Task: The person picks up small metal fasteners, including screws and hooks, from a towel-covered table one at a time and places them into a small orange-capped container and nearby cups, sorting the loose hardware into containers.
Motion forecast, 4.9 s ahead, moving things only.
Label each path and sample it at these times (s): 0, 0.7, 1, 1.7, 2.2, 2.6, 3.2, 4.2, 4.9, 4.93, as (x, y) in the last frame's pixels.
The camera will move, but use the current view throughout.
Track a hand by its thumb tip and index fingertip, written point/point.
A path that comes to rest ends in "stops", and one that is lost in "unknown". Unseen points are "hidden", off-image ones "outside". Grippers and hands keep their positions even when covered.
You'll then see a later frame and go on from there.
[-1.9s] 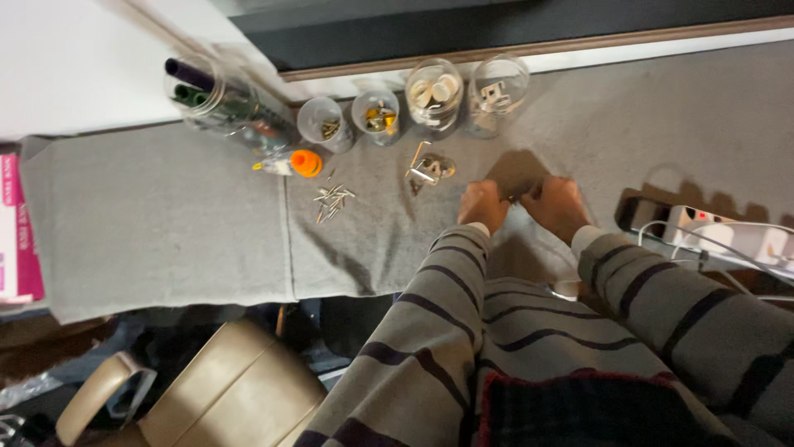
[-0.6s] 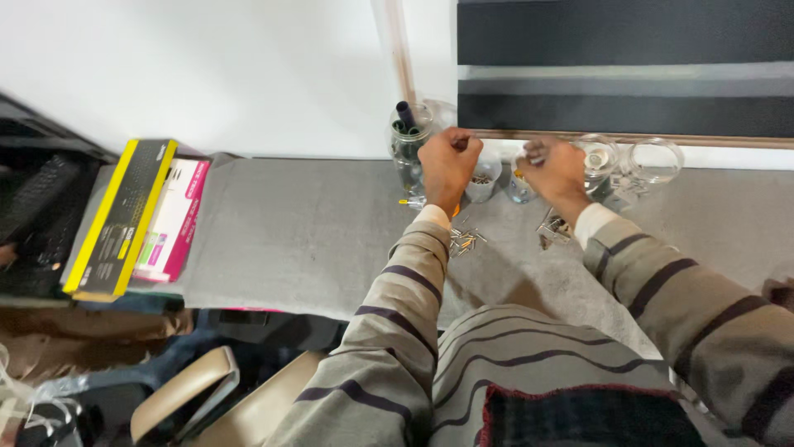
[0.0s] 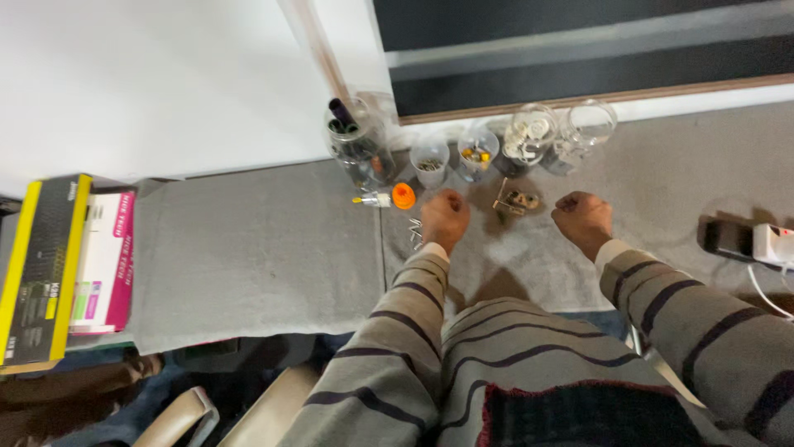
left hand: (463, 204)/(458, 201) (508, 258)/(504, 254) (509, 263)/(503, 258) (474, 231)/(461, 223) (483, 236)/(480, 233) (441, 184)/(436, 179) (420, 151)/(414, 149) (482, 247)/(478, 243) (463, 226)/(472, 220) (465, 226)/(472, 221)
right hand: (558, 212)/(563, 206) (531, 244)/(539, 237) (540, 226)/(548, 228) (533, 234)/(536, 240) (522, 241)/(527, 243) (471, 125)/(470, 115) (492, 195)/(494, 186) (509, 230)/(506, 215) (492, 236)/(489, 228) (494, 238)/(490, 230)

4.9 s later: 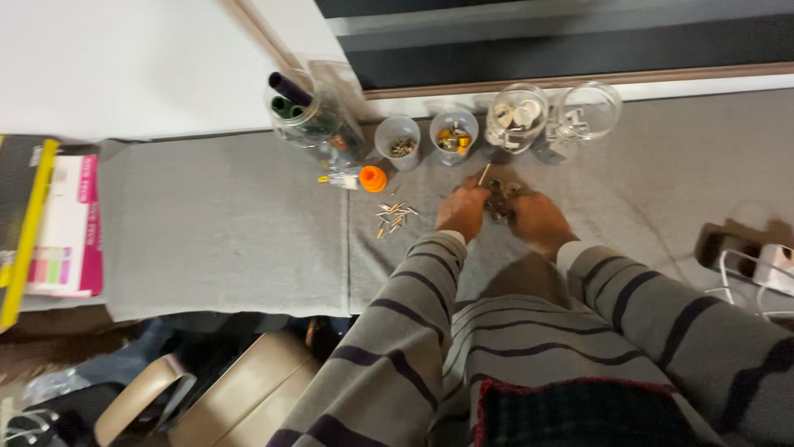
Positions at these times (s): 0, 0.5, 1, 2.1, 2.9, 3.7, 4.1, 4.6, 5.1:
dark metal ring: hidden hidden hidden hidden hidden hidden (471, 185) (430, 164) (468, 181)
left hand: (477, 201)/(486, 196) (478, 209)/(481, 200) (449, 154)/(441, 151) (458, 188)/(453, 187) (491, 205)/(487, 196) (497, 215)/(477, 191) (486, 188)/(462, 186) (451, 159)/(441, 159) (465, 181)/(459, 172)
right hand: (510, 216)/(505, 207) (505, 218)/(496, 195) (507, 216)/(510, 207) (501, 153)/(503, 147) (507, 211)/(516, 199) (507, 212)/(517, 199) (496, 196)/(510, 195) (466, 127)/(474, 123) (469, 173)/(467, 181)

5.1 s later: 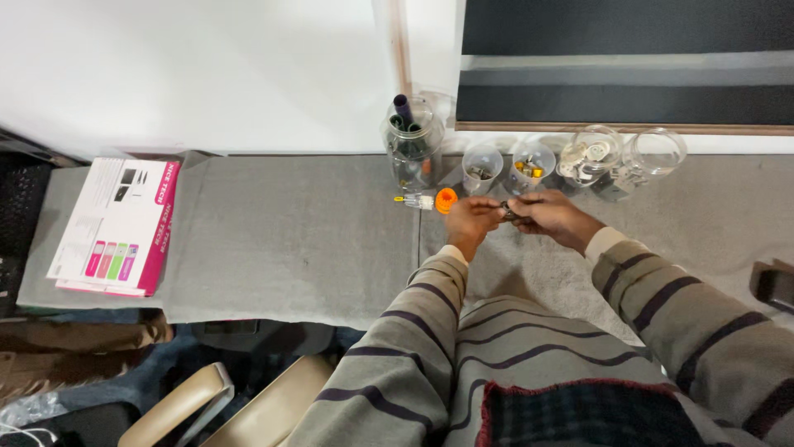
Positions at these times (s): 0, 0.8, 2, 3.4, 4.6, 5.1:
long silver screw: (537, 198) (537, 198) (537, 198) (537, 198) (546, 221) (541, 212)
dark metal ring: (507, 211) (511, 132) hidden hidden hidden hidden
metal washer: (512, 217) hidden (479, 167) stops
left hand: (503, 212)/(497, 203) (481, 209)/(476, 204) (494, 218)/(490, 217) (508, 229)/(502, 221) (520, 235)/(511, 225) (525, 218)/(526, 220)
right hand: (511, 202)/(507, 210) (525, 142)/(522, 140) (524, 198)/(523, 196) (553, 240)/(558, 242) (543, 245)/(548, 240) (543, 226)/(540, 218)

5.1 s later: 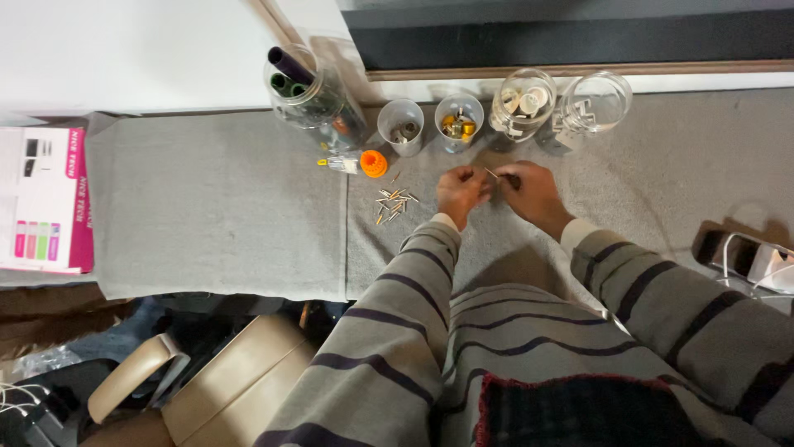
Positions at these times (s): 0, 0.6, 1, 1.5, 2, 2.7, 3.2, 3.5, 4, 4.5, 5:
orange-capped bit holder: (372, 164) (372, 164) (372, 164) (372, 164) (372, 164) (372, 164) (372, 164) (372, 164) (372, 164) (437, 168) (499, 206)
long silver screw: (491, 174) (481, 180) (486, 175) (492, 174) (481, 154) (514, 40) (461, 122) stops
left hand: (485, 171)/(486, 172) (472, 181)/(476, 182) (473, 178)/(475, 179) (476, 172)/(477, 173) (472, 154)/(470, 152) (446, 163)/(438, 161) (441, 186)/(433, 186) (457, 216)/(446, 217) (427, 179)/(411, 177) (447, 175)/(435, 159) (467, 210)/(454, 201)
right hand: (502, 181)/(499, 172) (492, 186)/(487, 176) (489, 184)/(487, 177) (497, 182)/(489, 170) (489, 162)/(486, 154) (514, 58)/(517, 53) (503, 178)/(505, 168) (501, 210)/(502, 204) (508, 217)/(509, 214) (508, 214)/(512, 212) (487, 220)/(503, 192)

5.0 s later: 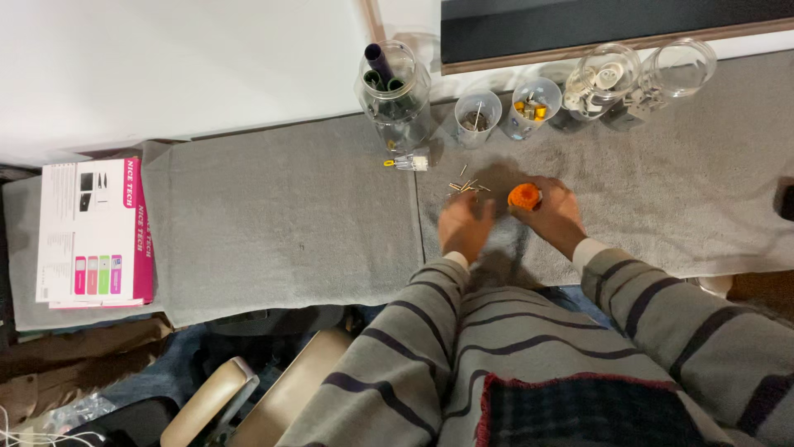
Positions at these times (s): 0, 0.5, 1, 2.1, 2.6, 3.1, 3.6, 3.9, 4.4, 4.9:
orange-capped bit holder: (524, 199) (516, 203) (516, 203) (500, 203) (476, 169) (460, 159) (462, 161) (458, 157) (444, 158) (452, 149)
clear plastic cap: (525, 196) (541, 211) (547, 203) hidden hidden hidden hidden hidden hidden hidden
small metal screwdriver bit: hidden hidden hidden (543, 193) (511, 157) (472, 151) (476, 155) (463, 154) (450, 158) (457, 149)
left hand: (489, 205)/(474, 196) (444, 184)/(442, 187) (454, 188)/(442, 188) (511, 220)/(493, 188) (493, 180)/(470, 169) (479, 172)/(451, 161) (482, 174)/(459, 164) (476, 167)/(449, 156) (461, 165)/(435, 158) (467, 160)/(445, 153)
right hand: (511, 213)/(525, 184) (525, 231)/(546, 190) (531, 213)/(543, 191) (545, 201)/(546, 191) (515, 162)/(515, 150) (474, 146)/(476, 137) (487, 156)/(480, 146) (508, 163)/(505, 154) (479, 183)/(470, 175) (472, 196)/(470, 175)

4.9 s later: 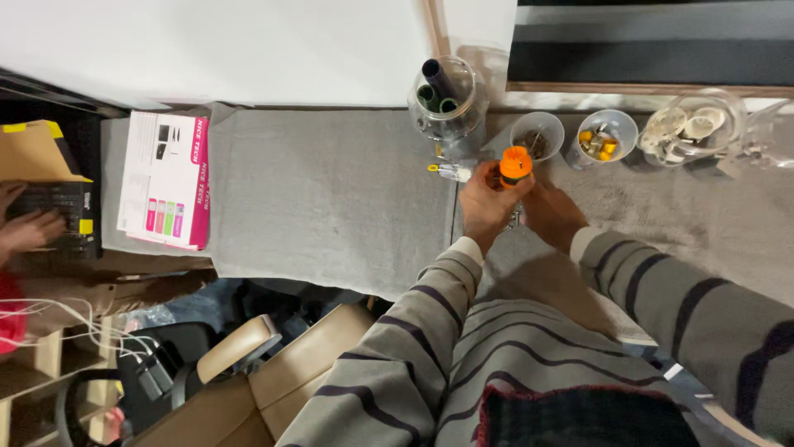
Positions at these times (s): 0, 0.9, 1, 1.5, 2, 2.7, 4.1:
orange-capped bit holder: (515, 165) (542, 153) (542, 153) (540, 158) (536, 161) (483, 189) (514, 182)
small metal screwdriver bit: (520, 165) (543, 145) (543, 147) hidden hidden hidden hidden
small metal screwdriver bit: hidden (575, 135) (564, 138) (550, 149) (541, 157) (480, 188) (511, 179)
left hand: (530, 180)/(505, 167) (555, 168)/(530, 150) (554, 170)/(531, 151) (553, 174)/(526, 155) (555, 173)/(528, 157) (497, 198)/(478, 183) (523, 198)/(503, 180)
right hand: (524, 215)/(525, 193) (585, 135)/(601, 119) (574, 134)/(588, 123) (556, 149)/(563, 139) (560, 155)/(547, 144) (531, 209)/(529, 206) (552, 188)/(551, 182)

